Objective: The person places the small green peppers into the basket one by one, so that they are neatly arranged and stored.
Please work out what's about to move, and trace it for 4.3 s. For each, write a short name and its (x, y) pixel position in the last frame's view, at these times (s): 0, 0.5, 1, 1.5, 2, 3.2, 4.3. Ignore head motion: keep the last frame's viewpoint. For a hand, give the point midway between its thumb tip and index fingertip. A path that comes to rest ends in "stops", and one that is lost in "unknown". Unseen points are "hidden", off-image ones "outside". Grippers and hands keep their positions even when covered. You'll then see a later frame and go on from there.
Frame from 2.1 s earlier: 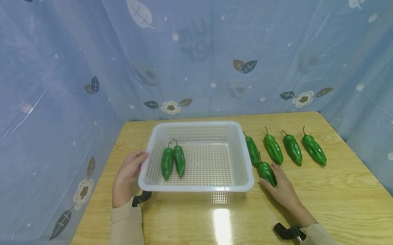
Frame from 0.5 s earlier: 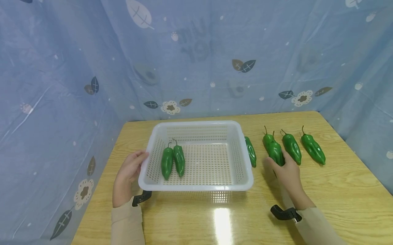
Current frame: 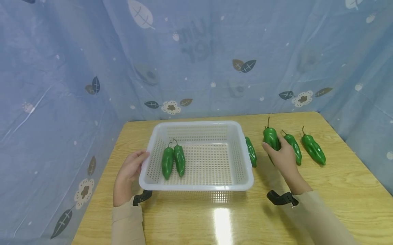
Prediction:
small green pepper: (271, 140) (261, 126) (246, 122) (228, 124) (209, 129) (192, 142) (190, 153)
right hand: (273, 137) (261, 122) (246, 118) (227, 121) (207, 128) (192, 145) (191, 154)

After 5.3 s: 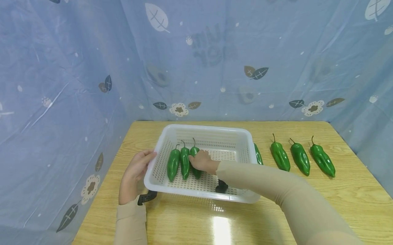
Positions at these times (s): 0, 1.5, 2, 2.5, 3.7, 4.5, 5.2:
right hand: (196, 156) (203, 146) (218, 127) (235, 119) (304, 125) (326, 143) (325, 153)

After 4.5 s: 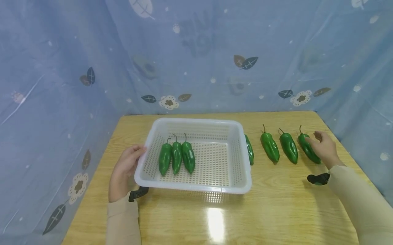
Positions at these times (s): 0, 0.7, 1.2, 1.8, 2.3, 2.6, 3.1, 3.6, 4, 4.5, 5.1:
small green pepper: (309, 148) (310, 147) (310, 147) (311, 146) (308, 143) (305, 139) (299, 129) (282, 120) (268, 116) (244, 117) (215, 125)
right hand: (314, 133) (313, 143) (311, 144) (312, 143) (309, 141) (307, 137) (301, 125) (283, 116) (269, 110) (244, 113) (214, 122)

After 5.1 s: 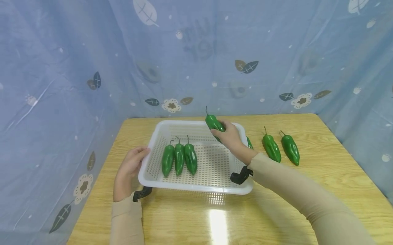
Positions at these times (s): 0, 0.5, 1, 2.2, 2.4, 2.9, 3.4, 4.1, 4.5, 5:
small green pepper: (216, 127) (208, 135) (206, 143) (202, 153) (202, 153) (202, 156) stops
right hand: (215, 124) (207, 134) (206, 143) (205, 149) (204, 150) (203, 154) (200, 159) (203, 150) (214, 126) (249, 113)

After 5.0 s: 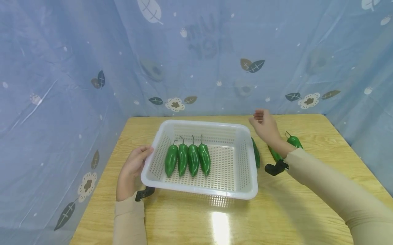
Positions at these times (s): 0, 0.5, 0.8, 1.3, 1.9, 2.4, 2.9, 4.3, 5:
small green pepper: (295, 144) (295, 144) (295, 144) (295, 144) (296, 149) (295, 148) (298, 147) (294, 133) (278, 123)
right hand: (255, 114) (284, 120) (298, 126) (301, 139) (296, 145) (295, 146) (300, 145) (294, 127) (278, 115)

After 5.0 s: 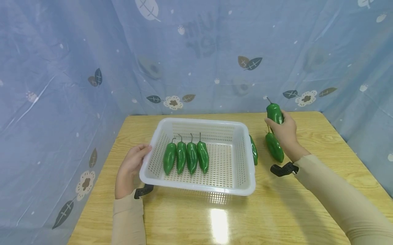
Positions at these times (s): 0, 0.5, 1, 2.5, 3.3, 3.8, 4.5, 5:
small green pepper: (276, 118) (261, 114) (230, 120) (217, 140) (217, 150) (216, 154) (215, 156) (214, 158)
right hand: (276, 112) (260, 109) (229, 115) (215, 136) (213, 152) (213, 157) (215, 149) (215, 150)

